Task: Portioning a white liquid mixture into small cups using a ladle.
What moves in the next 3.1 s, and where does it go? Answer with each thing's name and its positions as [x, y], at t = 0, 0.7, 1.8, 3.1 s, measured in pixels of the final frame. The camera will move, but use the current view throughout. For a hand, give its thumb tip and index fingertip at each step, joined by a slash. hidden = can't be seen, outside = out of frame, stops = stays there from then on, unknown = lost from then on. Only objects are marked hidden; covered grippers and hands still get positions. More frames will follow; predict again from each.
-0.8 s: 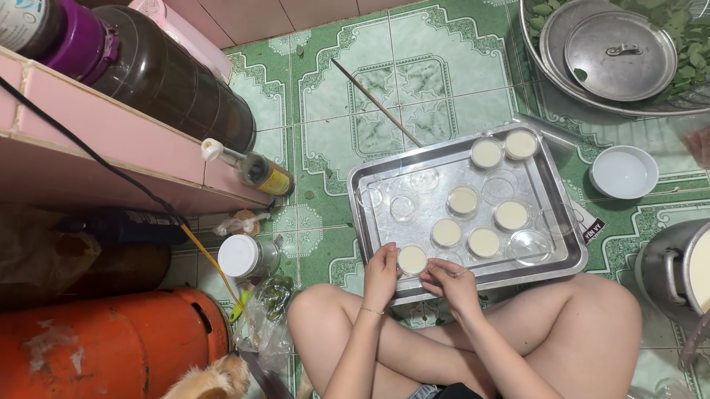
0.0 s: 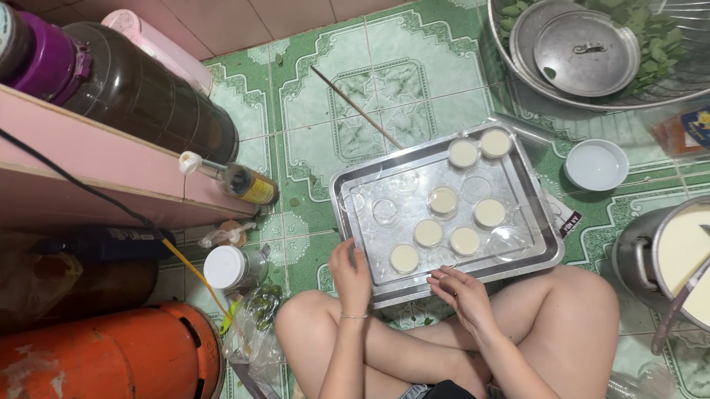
rectangular steel tray: [446, 213] [448, 223] [463, 218] [488, 208]
left hand: [357, 251]/[352, 240] [354, 252]/[340, 236] [363, 236]/[354, 222] [400, 217]/[399, 206]
right hand: [445, 279]/[441, 268] [491, 289]/[490, 290] [491, 279]/[495, 274] [492, 307]/[477, 294]

